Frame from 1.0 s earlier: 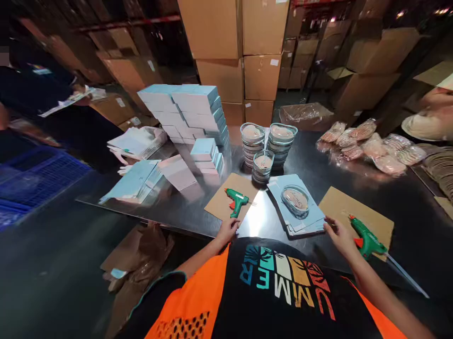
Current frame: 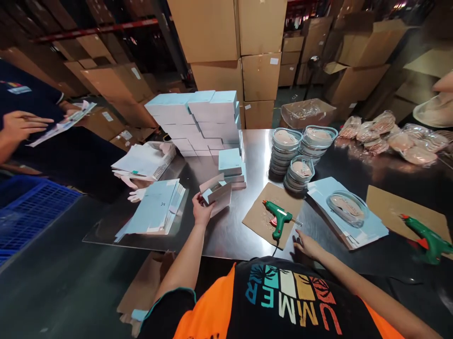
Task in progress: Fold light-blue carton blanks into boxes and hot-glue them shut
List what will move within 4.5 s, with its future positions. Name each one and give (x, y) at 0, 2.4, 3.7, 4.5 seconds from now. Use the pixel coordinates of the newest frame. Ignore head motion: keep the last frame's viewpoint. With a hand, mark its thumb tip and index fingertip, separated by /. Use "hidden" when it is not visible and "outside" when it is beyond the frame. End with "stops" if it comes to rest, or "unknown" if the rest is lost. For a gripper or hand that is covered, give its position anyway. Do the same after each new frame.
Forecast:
light-blue carton box: (217, 195) (234, 229) (249, 228) (250, 222)
green hot glue gun: (279, 216) hidden (292, 222) (263, 231)
left hand: (217, 202)/(201, 193) (220, 219)/(219, 209) (241, 232)/(236, 216) (244, 229)/(239, 214)

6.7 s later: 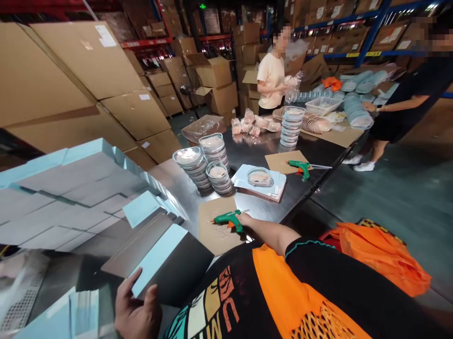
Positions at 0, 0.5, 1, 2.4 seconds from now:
light-blue carton box: (173, 249) (170, 245) (165, 248) (150, 280)

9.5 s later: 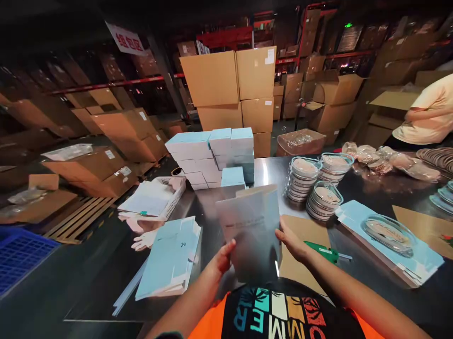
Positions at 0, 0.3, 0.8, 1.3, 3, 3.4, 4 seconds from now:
light-blue carton box: (251, 231) (263, 234) (267, 238) (270, 242) (278, 240) stops
green hot glue gun: (323, 251) (323, 251) (323, 251) (323, 251) (292, 237) (319, 232) (293, 242)
left hand: (234, 241)/(242, 238) (255, 232)/(236, 213) (265, 241)/(254, 226) (263, 241)/(257, 228) (276, 238)/(269, 226) (274, 238)/(266, 226) (278, 236)/(271, 225)
right hand: (277, 232)/(262, 213) (274, 226)/(274, 200) (276, 217)/(271, 217) (293, 218)/(290, 213) (295, 247)/(299, 250) (316, 243)/(320, 249) (297, 252)/(293, 239)

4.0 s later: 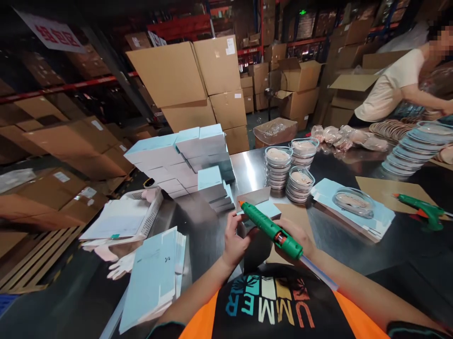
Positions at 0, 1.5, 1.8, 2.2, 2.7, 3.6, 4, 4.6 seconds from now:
light-blue carton box: (258, 228) (252, 229) (259, 226) (255, 229) (253, 227) (233, 211) (237, 211) (243, 211)
green hot glue gun: (271, 229) (294, 229) (294, 235) stops
left hand: (255, 227)/(249, 218) (232, 216)/(230, 208) (242, 219)/(240, 209) (240, 222)/(234, 212) (241, 226)/(245, 221) (219, 214)/(206, 203) unknown
right hand: (274, 238)/(268, 227) (297, 220)/(303, 234) (277, 200)/(269, 192) (269, 228)/(265, 203) (269, 226)/(258, 217) (287, 187)/(293, 177) (301, 185)/(303, 182) (309, 174)/(308, 175)

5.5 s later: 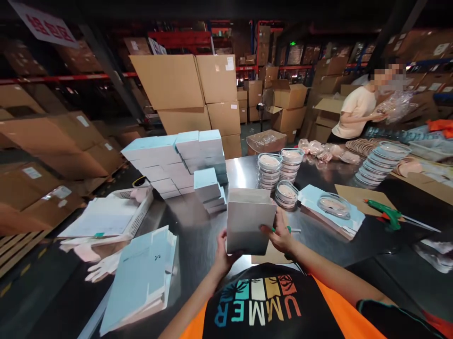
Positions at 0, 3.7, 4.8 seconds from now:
light-blue carton box: (249, 223) (229, 247) (242, 245)
green hot glue gun: (282, 229) (282, 229) (296, 245)
left hand: (240, 248)/(225, 228) (228, 256)/(216, 246) (235, 247)/(228, 237)
right hand: (261, 227)/(268, 200) (302, 294)/(299, 295) (284, 259)/(282, 253)

